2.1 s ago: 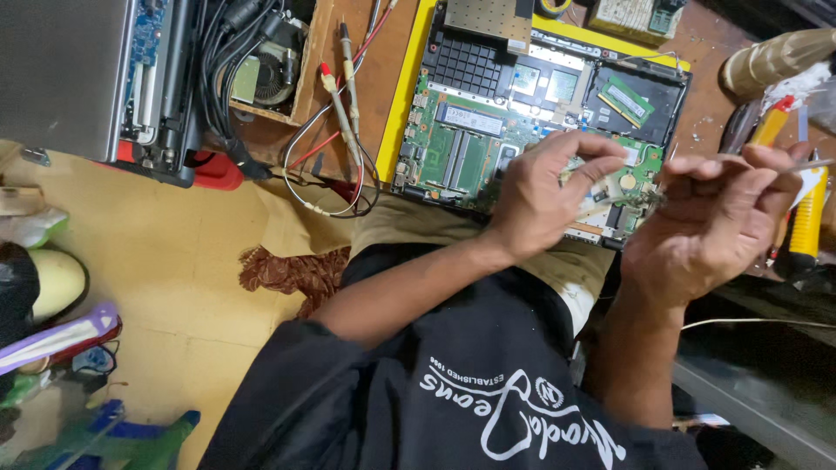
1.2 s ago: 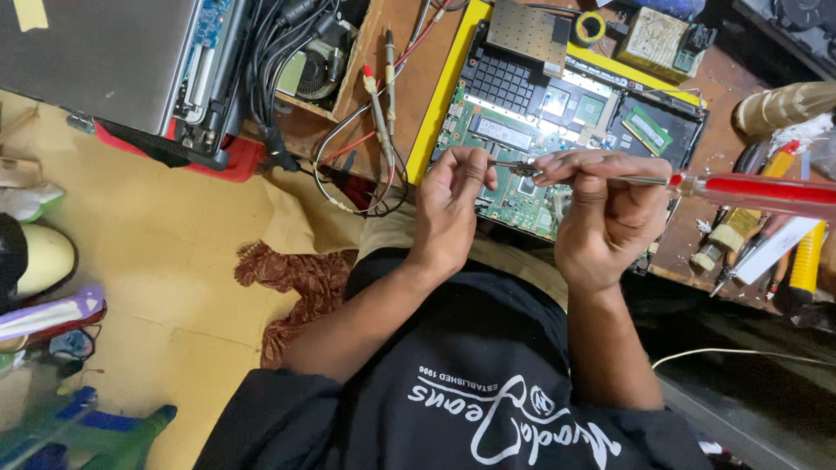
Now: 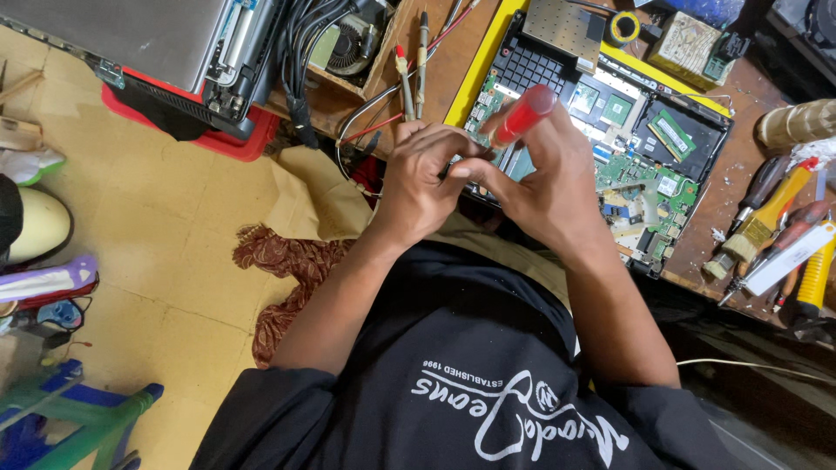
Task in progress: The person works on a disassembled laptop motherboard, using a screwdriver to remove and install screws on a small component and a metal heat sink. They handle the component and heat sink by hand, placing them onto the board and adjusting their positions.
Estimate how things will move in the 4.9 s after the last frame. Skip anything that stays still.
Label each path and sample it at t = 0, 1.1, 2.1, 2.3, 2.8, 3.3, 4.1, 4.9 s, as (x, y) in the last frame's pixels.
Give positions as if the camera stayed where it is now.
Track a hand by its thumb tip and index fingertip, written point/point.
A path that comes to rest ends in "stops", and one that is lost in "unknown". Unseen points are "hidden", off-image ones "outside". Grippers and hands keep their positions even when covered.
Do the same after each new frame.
red-handled screwdriver: (503, 134) (507, 135) (648, 122) (676, 146) outside outside (726, 186) (740, 214)
clear plastic box of screws and small parts: (627, 217) (627, 217) (633, 194) (641, 208) outside outside outside outside
left hand: (485, 159)/(476, 156) (480, 151)/(501, 148) (631, 148)/(624, 158) (652, 168)/(654, 178) (828, 229)/(818, 240) (833, 228)/(825, 242) (676, 213)/(673, 219) (556, 114)/(533, 61)
right hand: (455, 160)/(486, 129) (481, 158)/(487, 119) (594, 216)/(687, 180) (609, 219)/(683, 192) outside outside (708, 176)/(676, 180) (780, 209)/(717, 197)

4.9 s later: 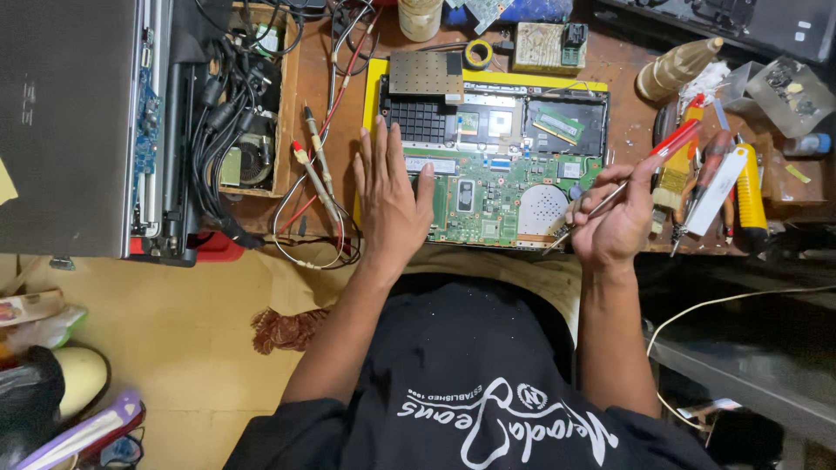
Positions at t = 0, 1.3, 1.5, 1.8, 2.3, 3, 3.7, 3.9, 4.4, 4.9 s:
red-handled screwdriver: (627, 183) (572, 166) (574, 165) (577, 168) (579, 170) (584, 171) (607, 160) (597, 159) (546, 137) (426, 130)
left hand: (427, 161)/(395, 124) (490, 195)/(485, 159) (486, 195)/(482, 164) (478, 186)/(477, 164) (476, 177)/(472, 174) (465, 175)/(470, 171) (437, 168)/(449, 170) (433, 172)/(443, 173) (386, 174)/(407, 163) (347, 176)/(355, 161)
right hand: (656, 168)/(603, 174) (531, 170)/(536, 166) (529, 170)/(536, 167) (530, 170)/(534, 167) (532, 169)/(534, 166) (537, 169)/(542, 167) (549, 156)/(554, 156) (538, 156)/(542, 157) (481, 148)/(478, 148) (394, 156)/(394, 161)

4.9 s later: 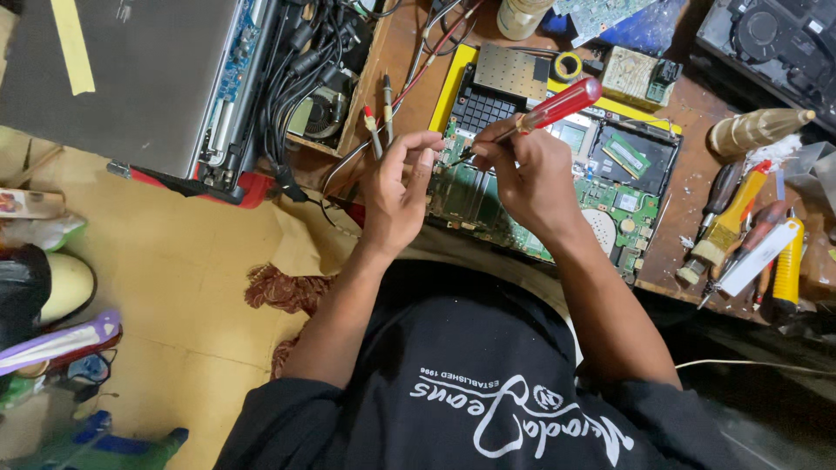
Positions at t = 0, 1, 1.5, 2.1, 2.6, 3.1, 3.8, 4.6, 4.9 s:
red-handled screwdriver: (520, 125) (469, 127) (473, 109) (472, 112) (478, 112) (473, 121) (461, 124) (633, 171) (646, 192)
left hand: (429, 151)/(439, 138) (454, 150)/(458, 138) (473, 161)/(467, 128) (454, 142)/(474, 136) (452, 141)/(480, 137) (460, 145)/(466, 153) (450, 142)/(461, 152) (494, 181)/(529, 169) (540, 195)/(550, 183)
right hand: (479, 142)/(478, 148) (429, 157)/(463, 124) (455, 108)/(472, 97) (458, 118)/(456, 84) (463, 124)/(465, 72) (439, 131)/(449, 87) (448, 130)/(455, 115) (567, 166)/(554, 156) (596, 183)/(578, 181)

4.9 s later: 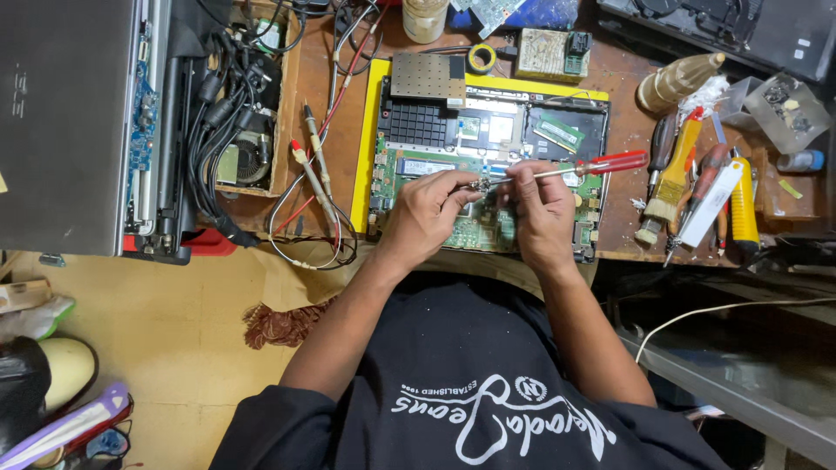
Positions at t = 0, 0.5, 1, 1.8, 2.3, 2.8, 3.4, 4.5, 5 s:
red-handled screwdriver: (572, 170) (582, 179) (586, 186) (576, 204) (555, 200) (468, 91) (413, 83) (361, 63) (366, 57)
left hand: (474, 194)/(480, 180) (476, 189)/(484, 174) (474, 196)/(480, 191) (427, 166)/(436, 170) (416, 166)/(421, 172) (367, 156)/(350, 130) (377, 155)/(361, 134) (369, 108)/(384, 95) (372, 96)/(365, 91)
right hand: (523, 171)/(508, 171) (531, 174)/(519, 176) (524, 180)/(515, 183) (506, 184)/(499, 182) (489, 183)/(480, 182) (408, 112)/(408, 113) (382, 111)/(391, 116) (316, 103)/(339, 33) (309, 54)/(367, 36)

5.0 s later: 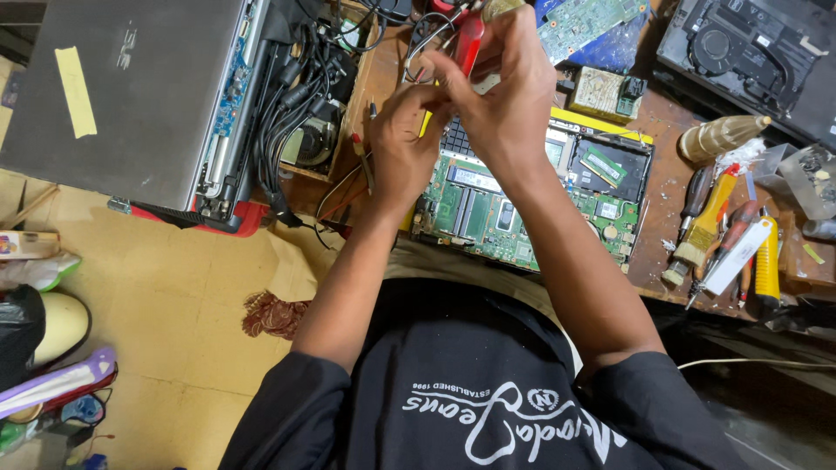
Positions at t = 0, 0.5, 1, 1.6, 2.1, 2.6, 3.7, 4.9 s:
red-handled screwdriver: (464, 68) (454, 60) (456, 59) (442, 60) (479, 62) (675, 199) (657, 224) (692, 252)
left hand: (453, 104)/(449, 99) (450, 111)/(442, 104) (435, 121)/(455, 114) (444, 101)/(430, 130) (459, 113)/(461, 95) (545, 203)/(582, 180) (564, 212)/(568, 209) (560, 185)/(563, 189)
right hand: (422, 57)/(478, 48) (426, 65)/(464, 52) (431, 69)/(476, 58) (443, 72)/(447, 53) (468, 69)/(486, 41) (607, 199)/(605, 189) (600, 212)/(600, 210) (637, 220)/(645, 226)

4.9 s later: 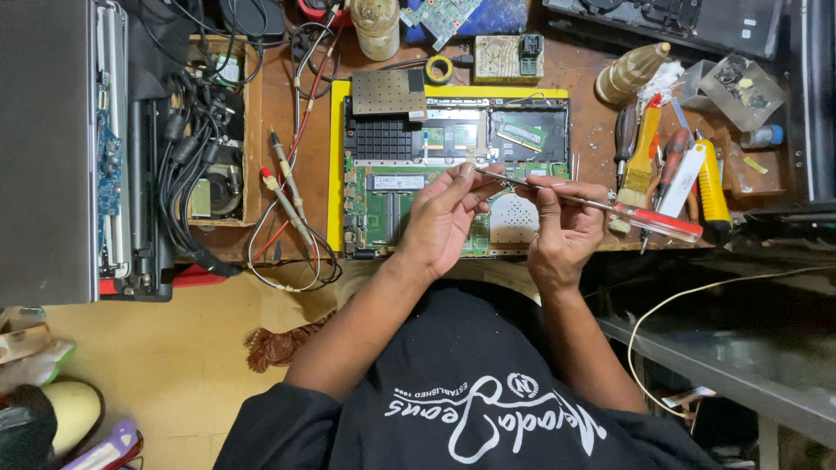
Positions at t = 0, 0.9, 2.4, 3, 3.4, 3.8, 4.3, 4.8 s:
red-handled screwdriver: (605, 206) (615, 142) (594, 111) (591, 102) (588, 103) (586, 94) (583, 96) (521, 77)
left hand: (469, 168)/(477, 168) (509, 215)/(513, 188) (567, 141)/(574, 130) (572, 139)/(570, 120) (555, 126)/(557, 141) (562, 118)/(572, 133) (545, 135)/(558, 141) (547, 113)/(561, 107)
right hand: (546, 187)/(555, 190) (572, 145)/(565, 145) (563, 90)/(618, 99) (571, 97)/(609, 96) (569, 110)/(595, 47) (567, 89)/(586, 77) (571, 111)/(594, 67) (549, 135)/(579, 82)

